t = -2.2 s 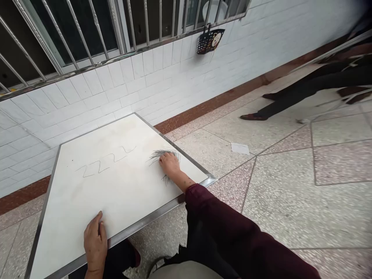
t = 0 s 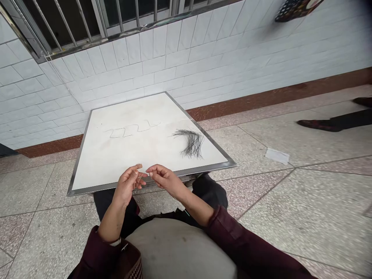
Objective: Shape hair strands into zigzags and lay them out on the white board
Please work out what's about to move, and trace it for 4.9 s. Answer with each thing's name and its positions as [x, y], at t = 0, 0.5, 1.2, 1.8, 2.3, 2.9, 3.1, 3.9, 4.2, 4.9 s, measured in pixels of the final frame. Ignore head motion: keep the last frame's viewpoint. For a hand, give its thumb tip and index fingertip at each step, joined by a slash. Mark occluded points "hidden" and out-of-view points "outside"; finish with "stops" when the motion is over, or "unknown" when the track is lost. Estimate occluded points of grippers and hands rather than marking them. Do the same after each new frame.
thin black hair strand: [145, 173] [144, 175] [141, 183] [146, 177] [142, 179] [143, 179] [143, 181] [140, 175] [140, 173] [145, 177]
left hand: [139, 170]/[141, 166] [143, 174]/[140, 166] [131, 170]/[127, 164] [128, 171]/[130, 163] [142, 174]/[141, 168] [139, 173]/[139, 167] [139, 172]/[139, 167] [146, 178]/[147, 171] stops
right hand: [150, 172]/[147, 172] [145, 177]/[145, 177] [146, 186]/[147, 186] [148, 176]/[150, 179] [145, 182]/[145, 184] [147, 183]/[145, 181] [148, 184]/[145, 182] [148, 186]/[146, 188] [148, 186]/[147, 186] [152, 177]/[153, 175]

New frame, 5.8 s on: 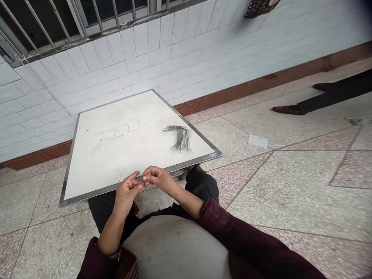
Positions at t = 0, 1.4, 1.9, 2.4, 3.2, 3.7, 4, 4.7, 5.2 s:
thin black hair strand: [137, 180] [131, 179] [136, 182] [140, 168] [138, 185] [137, 183] [138, 182] [126, 174] [130, 175]
left hand: [144, 183]/[140, 171] [142, 182]/[134, 169] [144, 185]/[137, 171] [130, 179]/[131, 178] [134, 180]/[130, 165] [134, 182]/[131, 168] [134, 183]/[135, 171] [128, 176]/[123, 169] [127, 177]/[127, 169]
right hand: [142, 177]/[144, 176] [142, 179]/[139, 180] [137, 183]/[137, 182] [145, 177]/[146, 176] [143, 188]/[143, 188] [144, 186]/[144, 187] [145, 184]/[145, 185] [139, 184]/[137, 174] [139, 179]/[134, 175]

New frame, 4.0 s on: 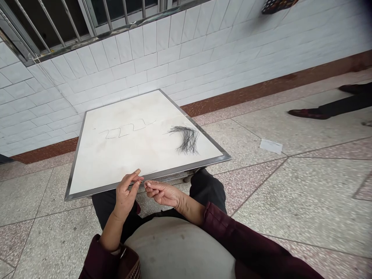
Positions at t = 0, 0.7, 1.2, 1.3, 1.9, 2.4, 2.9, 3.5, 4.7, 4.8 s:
thin black hair strand: [142, 181] [130, 172] [134, 173] [138, 175] [141, 177] [141, 177] [142, 176] [143, 176] [145, 163] [145, 163]
left hand: [139, 182]/[139, 170] [132, 175]/[128, 167] [132, 175]/[131, 167] [135, 176]/[135, 168] [142, 178]/[139, 169] [143, 180]/[141, 171] [136, 182]/[138, 171] [137, 181]/[136, 170] [159, 193]/[159, 181] [160, 195]/[159, 183]
right hand: [149, 183]/[149, 185] [143, 184]/[141, 173] [144, 178]/[139, 174] [144, 178]/[139, 174] [145, 177]/[142, 177] [144, 178]/[145, 181] [146, 178]/[144, 179] [147, 176]/[146, 177] [148, 164]/[145, 165] [149, 163]/[146, 164]

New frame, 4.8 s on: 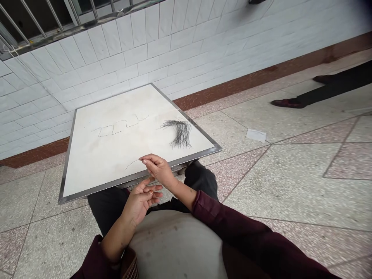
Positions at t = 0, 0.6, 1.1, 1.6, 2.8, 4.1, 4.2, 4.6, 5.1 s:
thin black hair strand: [139, 160] [140, 158] [138, 166] [127, 170] [116, 172] stops
left hand: [155, 190]/[154, 179] [151, 186]/[151, 176] [139, 176]/[141, 168] [125, 171]/[126, 166] [121, 172]/[121, 167] [118, 175]/[121, 170] [118, 174]/[120, 169] [121, 174]/[124, 171] [122, 174]/[126, 170]
right hand: [142, 160]/[140, 161] [146, 162]/[141, 160] [142, 167]/[136, 166] [136, 179]/[134, 170] [134, 182]/[135, 186] [133, 185]/[133, 188] [134, 185]/[133, 187] [134, 189]/[131, 189] [136, 191]/[131, 193]

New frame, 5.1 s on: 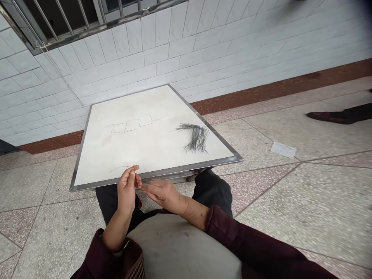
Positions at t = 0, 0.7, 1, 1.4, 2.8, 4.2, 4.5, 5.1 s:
thin black hair strand: [131, 169] [136, 169] [134, 169] [125, 167] [138, 170] [140, 171] [142, 170] [151, 164]
left hand: [134, 170]/[138, 168] [141, 174]/[143, 168] [138, 173]/[140, 167] [129, 170]/[133, 166] [147, 180]/[142, 168] [151, 181]/[149, 171] [151, 180]/[152, 175] [151, 180]/[147, 171]
right hand: [147, 190]/[141, 191] [148, 187]/[146, 190] [148, 184]/[145, 186] [147, 183]/[143, 186] [152, 172]/[151, 173] [152, 176]/[149, 172] [147, 178]/[146, 175] [152, 174]/[153, 172]

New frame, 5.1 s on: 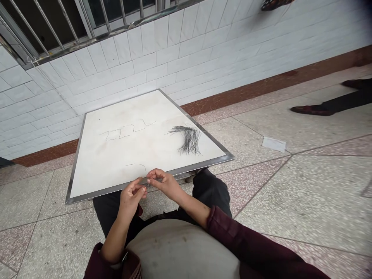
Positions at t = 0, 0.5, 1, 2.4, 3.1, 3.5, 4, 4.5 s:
thin black hair strand: [145, 170] [138, 172] [140, 170] [133, 180] [131, 182] [124, 180] [112, 167] [111, 167]
left hand: [146, 187]/[143, 177] [143, 183]/[140, 176] [144, 183]/[130, 169] [133, 172]/[126, 164] [129, 174]/[125, 166] [121, 172]/[119, 166] [105, 161]/[105, 156] [111, 167]/[109, 158]
right hand: [147, 180]/[148, 178] [152, 175]/[157, 164] [143, 182]/[142, 181] [146, 184]/[142, 178] [141, 186]/[142, 187] [145, 178]/[143, 182] [147, 189]/[147, 190] [164, 193]/[164, 194]

